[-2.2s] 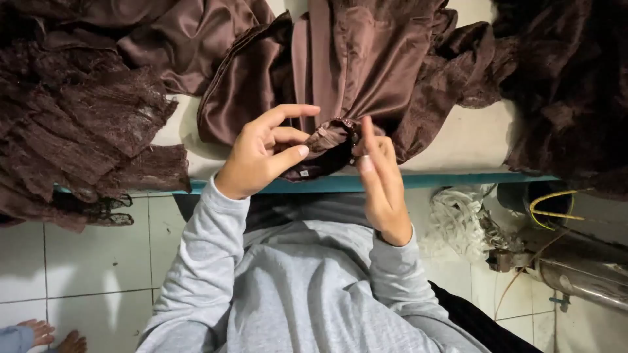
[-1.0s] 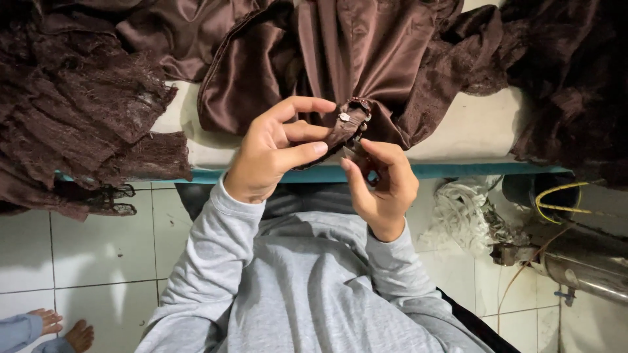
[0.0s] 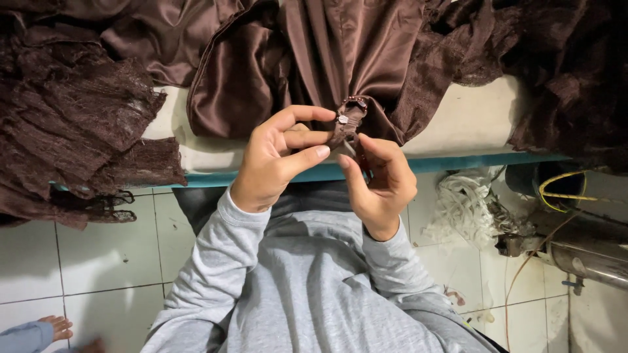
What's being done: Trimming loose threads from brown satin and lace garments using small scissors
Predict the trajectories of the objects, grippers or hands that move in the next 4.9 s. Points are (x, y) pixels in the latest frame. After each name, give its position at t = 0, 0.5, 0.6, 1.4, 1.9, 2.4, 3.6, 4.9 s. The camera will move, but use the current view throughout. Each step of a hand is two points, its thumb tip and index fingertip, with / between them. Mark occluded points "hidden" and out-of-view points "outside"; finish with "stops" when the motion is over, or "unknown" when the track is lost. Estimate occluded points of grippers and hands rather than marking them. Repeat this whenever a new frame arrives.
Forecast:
brown satin and lace dress: (329, 64) (328, 64) (327, 65) (316, 67) (303, 73) (308, 74) (310, 65) (327, 38)
small red-handled thread snips: (358, 156) (358, 156) (358, 154) (351, 158) (328, 162) (337, 164) (387, 150) (330, 176)
left hand: (333, 152)/(333, 113) (329, 151)/(334, 116) (329, 150)/(333, 115) (305, 135)/(307, 130) (299, 143)/(289, 120) (306, 143)/(303, 119) (257, 141)/(261, 139) (245, 96)/(253, 83)
right hand: (345, 153)/(362, 136) (346, 152)/(360, 135) (348, 151)/(358, 138) (341, 151)/(354, 134) (313, 158)/(325, 142) (320, 161)/(332, 146) (396, 118)/(396, 130) (306, 162)/(300, 154)

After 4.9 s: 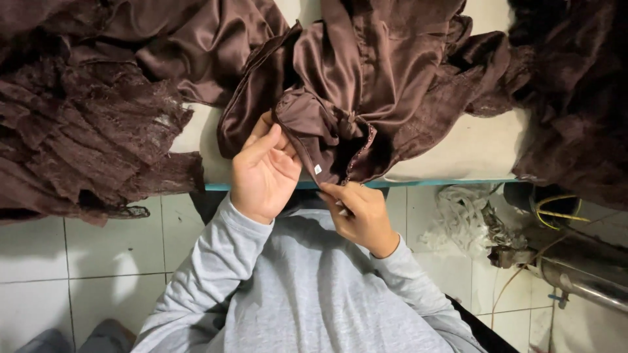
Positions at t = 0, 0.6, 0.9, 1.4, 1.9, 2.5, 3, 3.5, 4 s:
brown satin and lace dress: (353, 83) (350, 94) (348, 95) (345, 93) (346, 99) stops
small red-handled thread snips: (345, 208) (337, 181) (339, 181) (355, 182) (355, 189) (360, 191) (367, 191) (367, 194) (362, 188)
left hand: (273, 130)/(280, 117) (280, 128)/(285, 120) (293, 147)/(295, 152) (315, 157)/(311, 141) (324, 169)/(320, 154) (330, 181)/(330, 169) (328, 177)/(326, 169) (339, 182)/(325, 159) (338, 179)/(324, 157)
right hand: (324, 193)/(319, 187) (303, 167)/(312, 160) (308, 169)/(314, 168) (369, 188)/(359, 145) (344, 186)/(351, 171) (349, 187)/(356, 175) (361, 187)/(364, 175) (352, 187)/(363, 174) (354, 182)/(357, 175)

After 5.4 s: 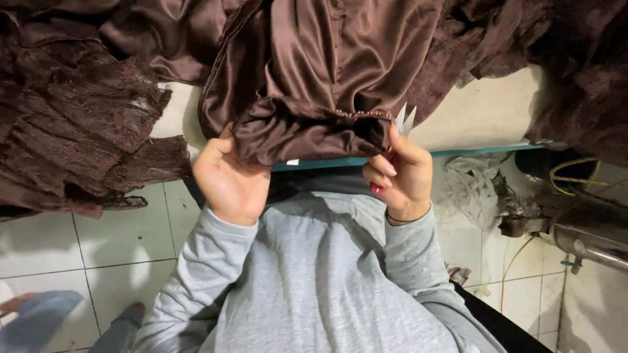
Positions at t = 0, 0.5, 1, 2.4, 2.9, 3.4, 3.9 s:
brown satin and lace dress: (329, 74) (326, 74) (351, 64) (292, 19) (296, 31) (287, 22) outside
small red-handled thread snips: (400, 132) (404, 138) (402, 123) hidden hidden hidden (357, 107)
left hand: (233, 139)/(241, 117) (298, 152)/(241, 127) (328, 94)/(297, 112) (263, 107)/(252, 29) (273, 133)/(269, 98) (291, 138)/(292, 103) (197, 75)/(212, 81)
right hand: (394, 129)/(375, 134) (391, 138)/(383, 150) (391, 111)/(370, 133) (503, 70)/(505, 73) (480, 77)/(486, 84) (367, 95)/(374, 87) (313, 128)/(325, 88)

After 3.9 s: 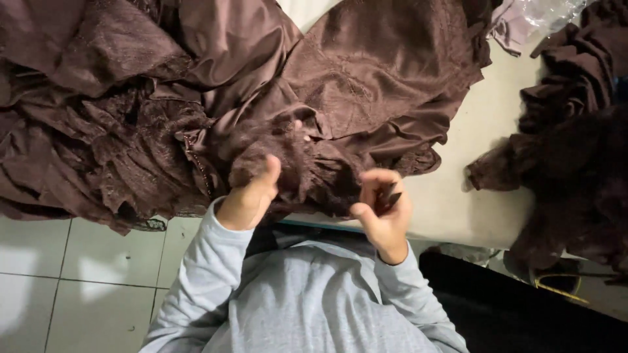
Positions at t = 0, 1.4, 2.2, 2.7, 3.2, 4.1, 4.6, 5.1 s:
small red-handled thread snips: (389, 196) (337, 151) (336, 158) (336, 162) (337, 151) (356, 178) (353, 177) (372, 172)
left hand: (281, 151)/(291, 158) (302, 174)/(299, 163) (309, 176)/(309, 175) (279, 150)/(293, 144) (276, 162)/(280, 163) (320, 194)/(316, 179) (317, 191)/(318, 175) (311, 144)/(315, 140)
right hand: (352, 205)/(365, 175) (304, 162)/(304, 162) (319, 167)/(313, 163) (309, 191)/(318, 141) (322, 149)/(324, 134) (334, 176)/(337, 167) (334, 183)/(339, 174) (363, 165)/(360, 173)

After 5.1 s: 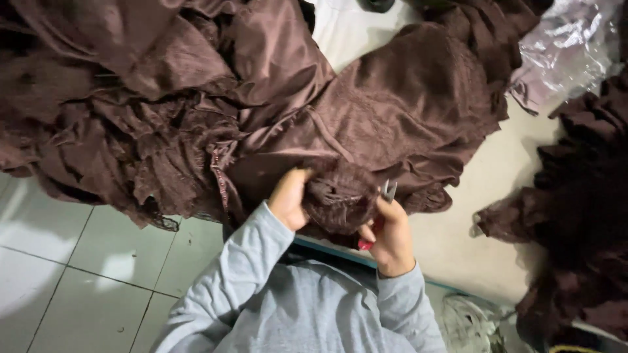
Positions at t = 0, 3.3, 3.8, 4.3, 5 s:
brown satin and lace dress: (348, 137) (264, 118) (303, 104) (295, 118) (299, 134)
small red-handled thread snips: (383, 204) hidden hidden (475, 204) (481, 208)
left hand: (329, 170)/(333, 167) (267, 118)/(282, 57) unknown
right hand: (375, 196)/(371, 203) (392, 138)/(396, 140) (499, 191)/(495, 184) (466, 189)/(476, 191) (465, 197)/(462, 198)

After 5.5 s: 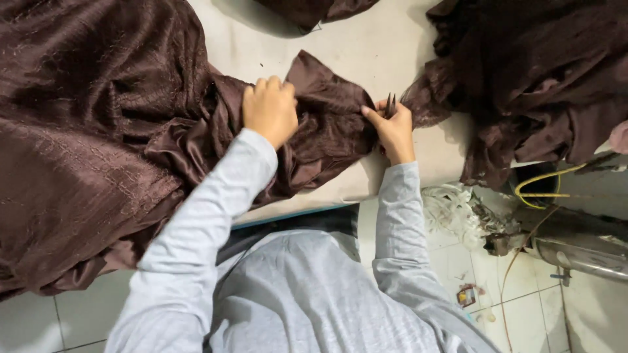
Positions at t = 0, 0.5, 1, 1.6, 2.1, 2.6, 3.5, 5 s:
brown satin and lace dress: (177, 132) (164, 121) (168, 128) (147, 140) (107, 133) (152, 131) (137, 158) (120, 116)
small red-handled thread snips: (390, 109) (392, 115) (393, 112) hidden hidden (379, 88) (358, 128) (354, 75)
left hand: (300, 106)/(293, 89) (322, 90)/(310, 67) (232, 194)/(209, 178) (112, 150)/(111, 168) unknown
right hand: (363, 109)/(372, 109) (373, 106)/(377, 108) (375, 105)/(379, 112) (291, 72)/(293, 79) outside (364, 76)/(366, 82) (340, 129)/(345, 126) (346, 68)/(345, 62)

